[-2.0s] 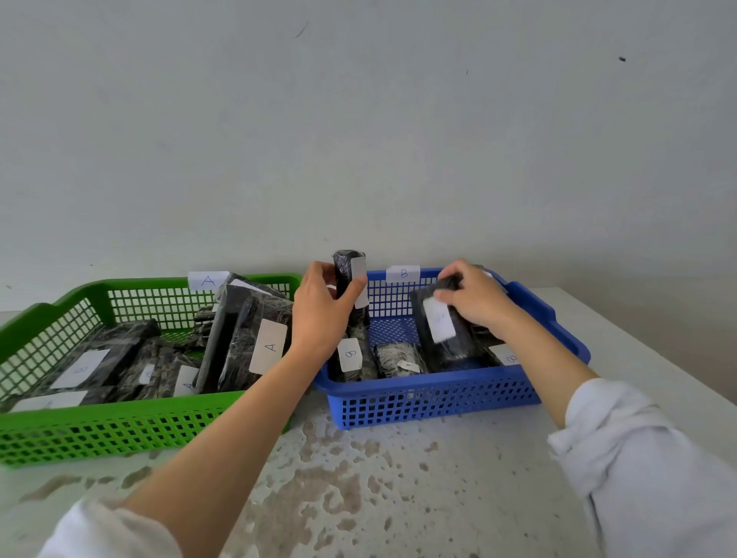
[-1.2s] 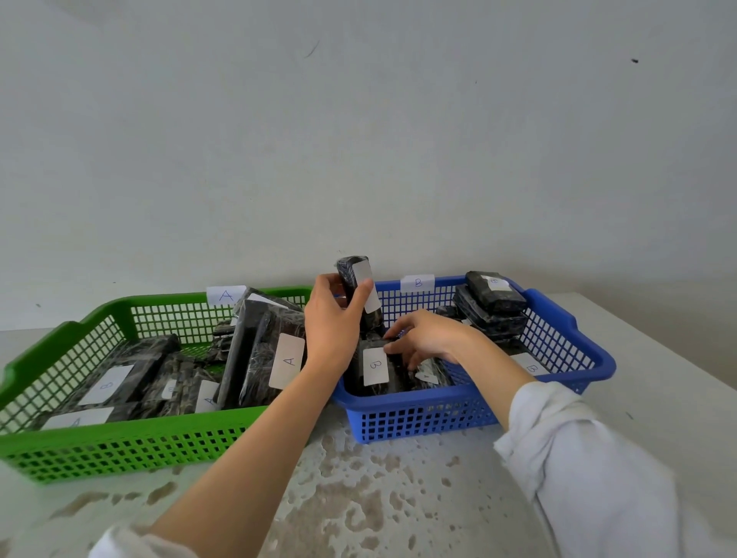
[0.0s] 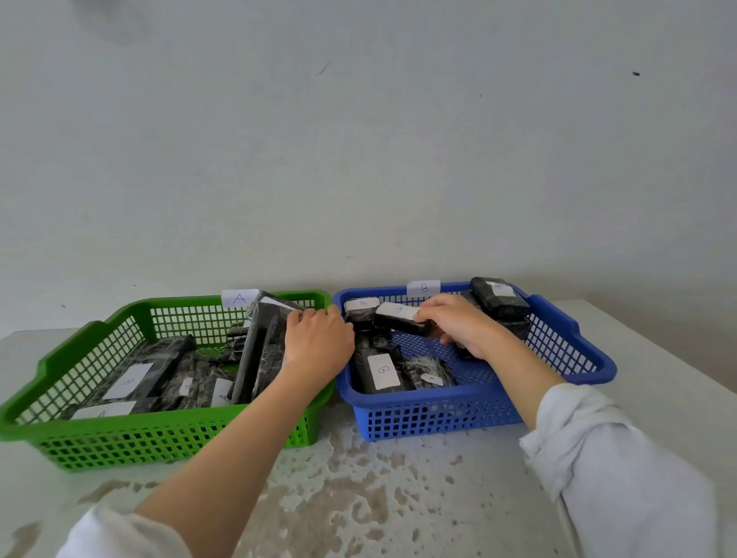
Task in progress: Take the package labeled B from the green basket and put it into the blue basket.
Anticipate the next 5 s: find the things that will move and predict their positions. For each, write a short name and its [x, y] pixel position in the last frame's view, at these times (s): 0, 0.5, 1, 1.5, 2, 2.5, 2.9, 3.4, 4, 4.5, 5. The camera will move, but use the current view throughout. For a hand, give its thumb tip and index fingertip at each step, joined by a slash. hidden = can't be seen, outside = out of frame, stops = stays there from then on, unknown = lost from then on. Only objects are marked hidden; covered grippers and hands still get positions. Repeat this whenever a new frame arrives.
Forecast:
small narrow black package labeled B: [403, 318] [379, 333] [427, 349] [421, 356] [420, 364] [416, 370] stops
long black box labeled B: [140, 374] [140, 374] [140, 374] [140, 374] [140, 374] [140, 374] [140, 374] [140, 374] [140, 374] [142, 369] [147, 344]
left hand: [347, 318]/[331, 315] [342, 318]/[335, 320] [343, 318]/[335, 321] [342, 318]/[334, 323] [342, 317]/[333, 320] [342, 317]/[333, 320] [341, 312]/[334, 321] [118, 317]/[116, 308] [59, 351]/[76, 329] [59, 351]/[76, 329] [77, 343]/[77, 327]
right hand: [414, 314]/[413, 313] [397, 329]/[394, 326] [439, 364]/[425, 339] [409, 352]/[422, 338] [426, 363]/[414, 354] [416, 364]/[413, 348] [379, 330]/[374, 322] [202, 312]/[204, 308] [136, 360]/[192, 324] [137, 351]/[208, 321] [156, 312]/[184, 314]

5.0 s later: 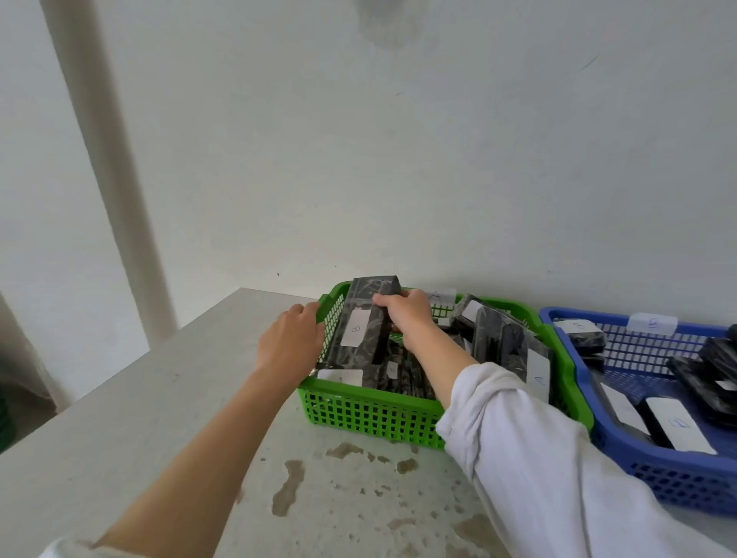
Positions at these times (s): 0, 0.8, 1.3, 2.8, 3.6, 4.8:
long black box labeled B: [362, 324] [372, 264] [333, 270] [679, 266] outside outside
long lumpy black package with a small label: [394, 368] [394, 368] [386, 370] outside outside outside
left hand: [321, 313]/[315, 298] [378, 273]/[355, 275] [344, 279]/[322, 287] [614, 246]/[558, 248] outside [611, 321]/[586, 301]
right hand: [370, 296]/[385, 301] [409, 242]/[412, 244] [358, 359]/[387, 330] outside outside [733, 348]/[718, 282]

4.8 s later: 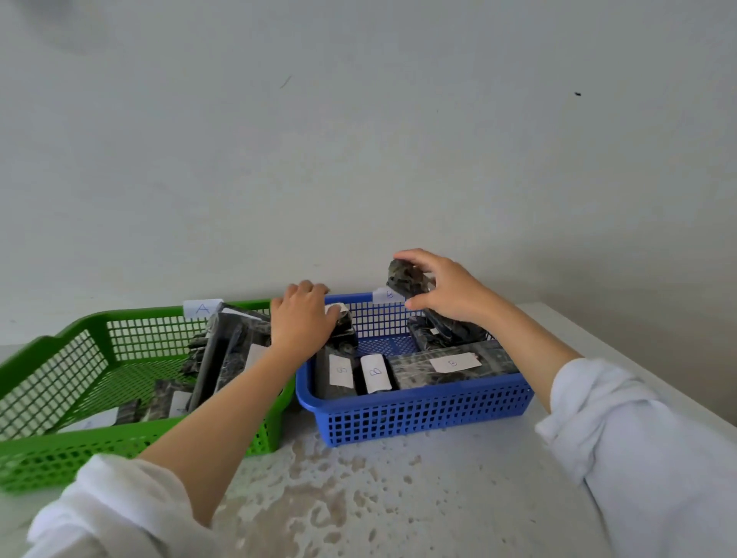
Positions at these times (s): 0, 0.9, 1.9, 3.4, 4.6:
long lumpy black package with a small label: [421, 292] [370, 283] [338, 355] [472, 367] [458, 369]
left hand: [336, 300]/[324, 286] [312, 320]/[310, 317] [304, 319]/[307, 326] [314, 323]/[307, 333] [313, 324]/[307, 333]
right hand: [404, 303]/[392, 254] [358, 254]/[381, 232] [329, 325]/[340, 314] [429, 345]/[463, 328] [409, 362]/[476, 337]

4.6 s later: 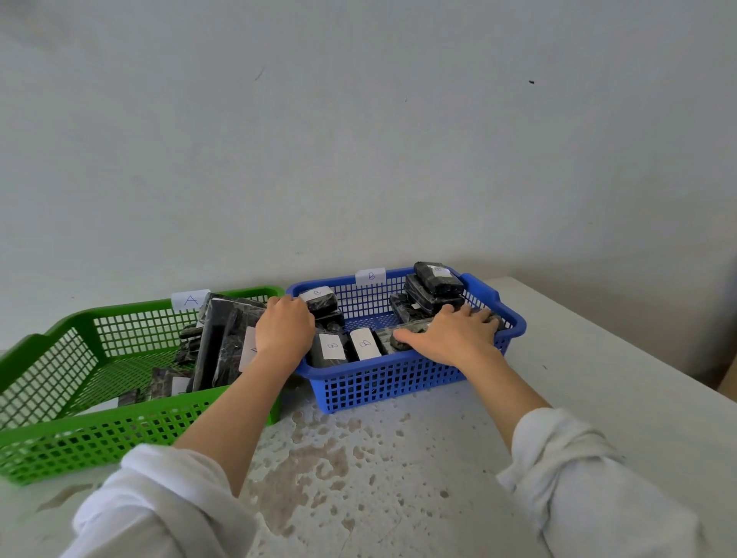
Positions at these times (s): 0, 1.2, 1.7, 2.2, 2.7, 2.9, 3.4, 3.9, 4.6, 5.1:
long lumpy black package with a small label: [438, 333] [456, 330] stops
thick black package with a white label: [439, 278] [435, 271] [363, 315] [359, 320] hidden hidden hidden hidden hidden hidden
large flat black package labeled A: [213, 342] [213, 342] [213, 342] [213, 342] [215, 346] [213, 341] [137, 309] [80, 336] [66, 344] [66, 333]
medium black package labeled A: [242, 349] [242, 349] [242, 349] [242, 349] [249, 348] [252, 348] [259, 294] [253, 261] [238, 274] [217, 291]
left hand: [302, 305]/[296, 314] [302, 300]/[299, 307] [300, 300]/[296, 307] [302, 299]/[297, 307] [218, 304]/[207, 288] [220, 332]/[205, 302] [107, 284]/[108, 289] [70, 299]/[62, 294] [161, 325]/[150, 335] [189, 356]/[189, 359]
right hand: [394, 331]/[452, 306] [425, 281]/[443, 260] [351, 315]/[373, 286] [351, 308]/[364, 318] [239, 319]/[245, 301] [220, 353]/[238, 310] [253, 268]/[263, 264] [262, 229]/[279, 233] [243, 242]/[255, 246] [219, 258]/[230, 261]

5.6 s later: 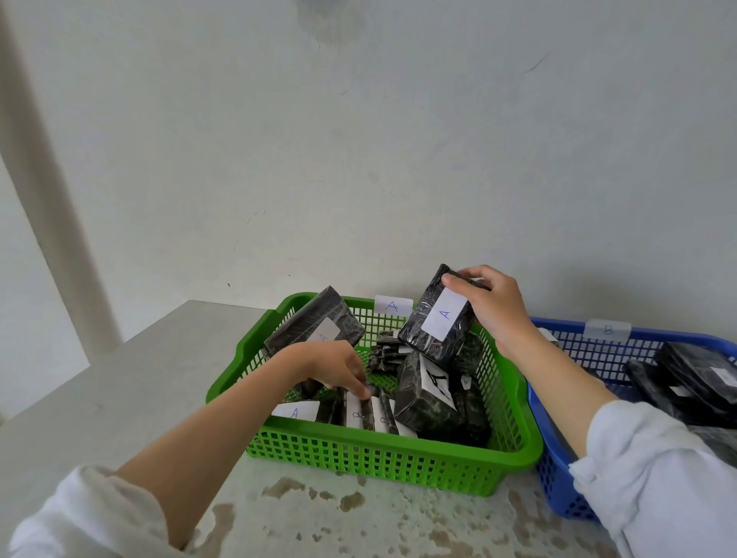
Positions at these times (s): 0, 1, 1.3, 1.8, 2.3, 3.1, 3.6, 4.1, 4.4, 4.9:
medium black package labeled A: [442, 314] [473, 408] stops
small mottled black package labeled B: [355, 411] [348, 390] [333, 376] [329, 357] [340, 293] [583, 338] [580, 327] [583, 326] [577, 326] [651, 365]
small slim black package labeled B: [375, 414] [375, 414] [374, 415] [367, 401] [425, 313] [646, 353] [584, 384] [582, 380] [616, 392] [616, 392]
left hand: [373, 391]/[369, 381] [347, 359]/[351, 353] [331, 334]/[336, 327] [322, 318]/[326, 308] [317, 273]/[303, 256] [534, 320]/[526, 312] [532, 313]/[523, 307] [535, 312]/[528, 305] [533, 311]/[520, 302] [537, 352]/[499, 321]
right hand: [442, 274]/[449, 278] [359, 387]/[375, 370] [347, 403]/[396, 395] [362, 373]/[355, 362] [454, 292]/[455, 289] [682, 328]/[660, 315] [593, 374]/[588, 354] [593, 367]/[586, 351] [581, 314]/[569, 310] [665, 352]/[649, 343]

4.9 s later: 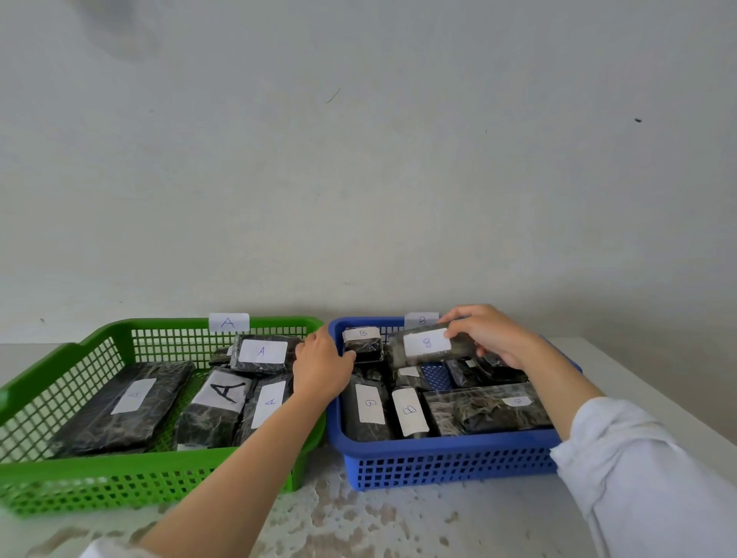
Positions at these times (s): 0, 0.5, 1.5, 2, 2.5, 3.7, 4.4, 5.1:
long lumpy black package with a small label: [512, 408] [512, 408] [512, 408] [512, 408] [521, 420] [412, 375] [417, 335] [378, 357]
small mottled black package labeled B: [430, 344] [394, 354] [370, 408] stops
left hand: [352, 347]/[325, 324] [339, 341]/[318, 321] [334, 337]/[326, 332] [336, 336]/[327, 333] [336, 338]/[329, 339] [333, 338]/[334, 332] [330, 337]/[330, 331] [333, 336]/[328, 322]
right hand: [447, 332]/[437, 327] [407, 339]/[412, 340] [359, 393]/[353, 375] [361, 384]/[359, 353] [463, 422]/[466, 404] [371, 357]/[395, 329] [405, 319]/[417, 300] [371, 352]/[364, 342]

